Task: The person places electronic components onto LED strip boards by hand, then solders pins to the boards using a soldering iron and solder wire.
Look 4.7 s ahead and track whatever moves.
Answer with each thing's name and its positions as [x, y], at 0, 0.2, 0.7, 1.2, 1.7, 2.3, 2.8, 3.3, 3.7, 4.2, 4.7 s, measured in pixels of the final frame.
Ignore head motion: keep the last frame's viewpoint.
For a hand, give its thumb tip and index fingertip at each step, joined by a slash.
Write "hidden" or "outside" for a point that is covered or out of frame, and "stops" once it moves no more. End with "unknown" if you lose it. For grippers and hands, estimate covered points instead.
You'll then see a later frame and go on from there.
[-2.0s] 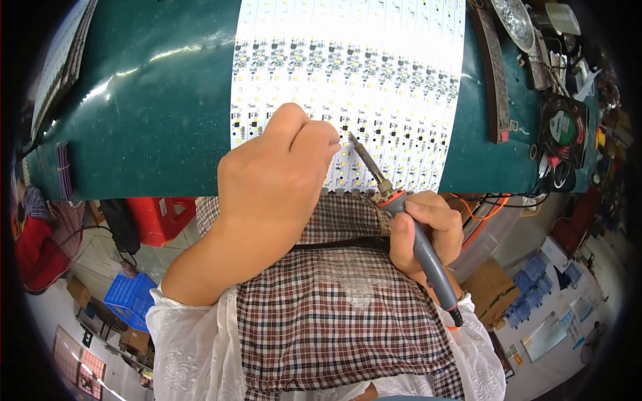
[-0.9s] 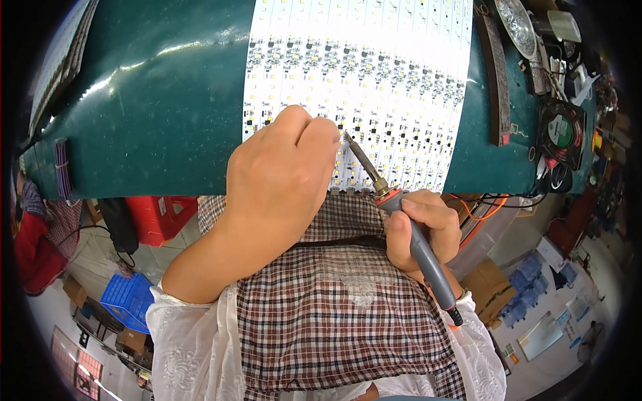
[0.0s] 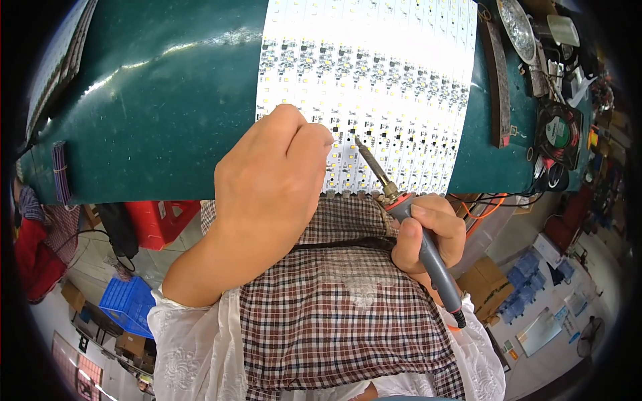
grey soldering iron: [411, 223] [401, 220] [399, 221] [409, 220] [391, 218] [385, 222] [391, 222] [374, 220] [370, 223] [371, 222] [366, 218]
thin solder wire: [341, 142] [336, 141] [331, 140] [326, 139] [321, 139] hidden hidden [303, 137] [299, 137] [294, 137] [288, 136]
left hand: [313, 151]/[318, 145] [314, 152]/[318, 147] [316, 150]/[319, 147] [302, 147]/[301, 142] [297, 149]/[299, 141] [309, 149]/[311, 143] [285, 147]/[283, 144] [291, 149]/[284, 147] [288, 146]/[288, 144] [284, 146]/[284, 144] [272, 149]/[266, 149]
right hand: [394, 217]/[418, 210] [384, 215]/[408, 208] [380, 215]/[404, 209] [394, 217]/[417, 207] [373, 214]/[395, 206] [364, 217]/[391, 209] [374, 216]/[398, 209] [352, 215]/[377, 205] [347, 217]/[372, 209] [353, 217]/[377, 210] [346, 216]/[370, 205]

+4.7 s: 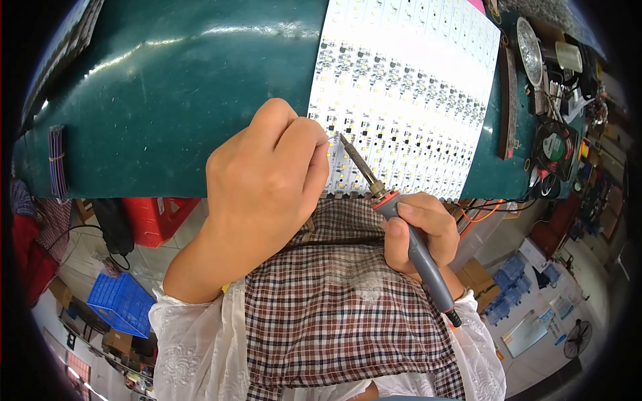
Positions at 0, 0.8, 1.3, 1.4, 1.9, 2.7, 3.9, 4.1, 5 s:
grey soldering iron: [399, 221] [392, 223] [399, 222] [394, 221] [383, 221] [394, 222] [401, 224] [404, 222] [451, 206]
thin solder wire: [333, 138] [334, 142] [326, 140] [324, 140] [316, 138] [316, 143] [332, 144] [334, 145] [296, 149]
left hand: [313, 150]/[311, 150] [318, 146]/[316, 144] [294, 148]/[290, 148] [293, 149]/[290, 149] [297, 142]/[297, 141] [297, 145]/[293, 145] [317, 152]/[312, 150] [312, 152]/[314, 148] [297, 167]/[281, 148]
right hand: [380, 218]/[405, 208] [368, 220]/[397, 210] [381, 221]/[405, 210] [376, 221]/[401, 209] [360, 220]/[387, 208] [371, 222]/[397, 211] [387, 218]/[408, 211] [391, 218]/[410, 210] [456, 216]/[460, 191]

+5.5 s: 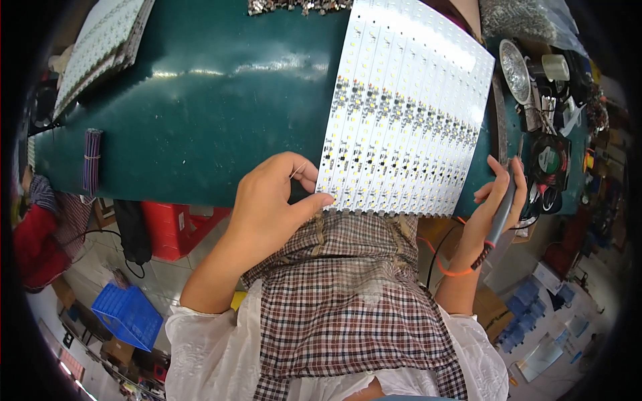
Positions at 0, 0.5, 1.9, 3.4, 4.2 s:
grey soldering iron: [509, 190] [532, 183] [517, 205] [537, 187] [529, 188]
LED strip panel, white front and pink back: [409, 112] [447, 90] [387, 259] [110, 24] [103, 24]
left hand: [325, 198]/[312, 179] [322, 185]/[304, 170] [302, 159]/[296, 148] [50, 98]/[51, 104] outside
right hand: [506, 173]/[511, 161] [509, 171]/[528, 169] [485, 232]/[502, 208] [533, 179]/[537, 176] [521, 187]/[526, 184]

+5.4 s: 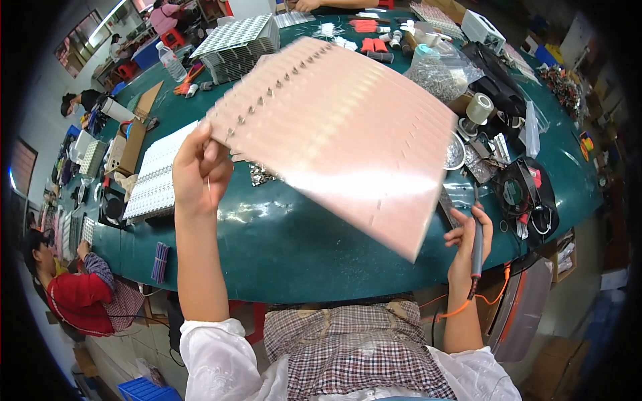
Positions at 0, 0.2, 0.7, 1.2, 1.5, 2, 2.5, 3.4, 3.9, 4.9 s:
grey soldering iron: [478, 223] [478, 226] [481, 237] [476, 244] [474, 245] [477, 247] [477, 246] [473, 246] stops
LED strip panel, white front and pink back: [346, 135] [366, 237] [374, 293] [384, 303] [376, 308] [375, 314] [375, 317] [375, 325] [368, 323] [366, 326]
thin solder wire: [209, 184] hidden hidden hidden hidden [280, 252] hidden hidden [325, 229] [348, 227]
left hand: [205, 126]/[212, 131] [226, 173]/[236, 178] [289, 216]/[293, 229] [282, 256]/[281, 244] [296, 260]/[297, 242] [296, 258]/[300, 244] [305, 260]/[310, 247] [286, 237]/[293, 226] [338, 247]/[331, 244] [360, 245]/[348, 243]
right hand: [472, 218]/[473, 208] [468, 208]/[474, 188] [464, 285]/[465, 259] [464, 289]/[459, 264] [459, 294]/[460, 266] [460, 294]/[464, 265] [458, 301]/[462, 269] [454, 291]/[460, 267] stops

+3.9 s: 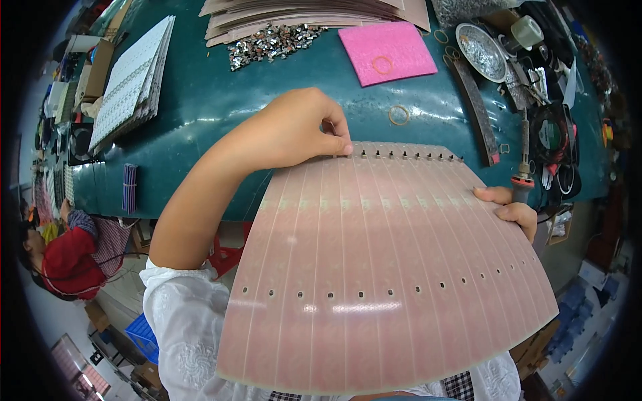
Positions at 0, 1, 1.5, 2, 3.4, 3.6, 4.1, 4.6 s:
grey soldering iron: [522, 189] [521, 191] [519, 193] [517, 194] [517, 195] [519, 191] [516, 170] [485, 142]
thin solder wire: [329, 124] [361, 124] [364, 130] [364, 121] hidden [204, 214] hidden hidden
left hand: [346, 151]/[335, 145] [377, 151]/[359, 146] [375, 156]/[363, 150] [374, 148]/[363, 143] [273, 124]/[274, 115] [236, 205]/[245, 179] [266, 209]/[263, 187] [266, 209]/[260, 188]
right hand: [489, 241]/[499, 211] [494, 239]/[498, 209] [479, 240]/[496, 214] [475, 247]/[495, 215] [477, 245]/[492, 218] [481, 241]/[494, 214] [491, 205]/[495, 179] [450, 179]/[467, 160]

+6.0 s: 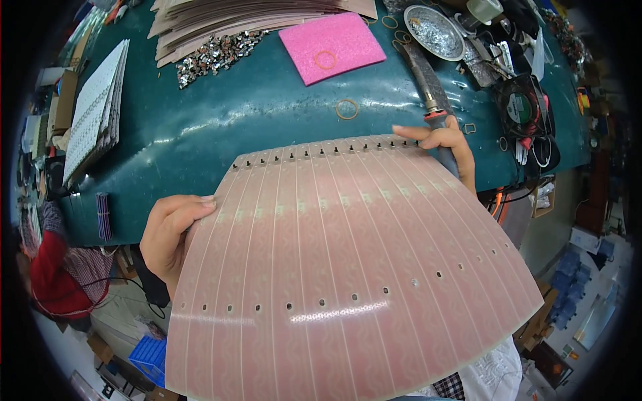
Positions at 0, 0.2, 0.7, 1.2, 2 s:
grey soldering iron: [437, 123] [460, 123] [457, 126] [461, 134] [493, 156]
left hand: [216, 219]/[209, 205] [214, 217]/[210, 205] [213, 217]/[210, 205] [213, 215]/[212, 204] [228, 210]/[213, 197]
right hand: [412, 172]/[426, 146] [426, 163]/[443, 142] [424, 153]/[443, 145] [434, 157]/[447, 149] [464, 200]/[477, 166]

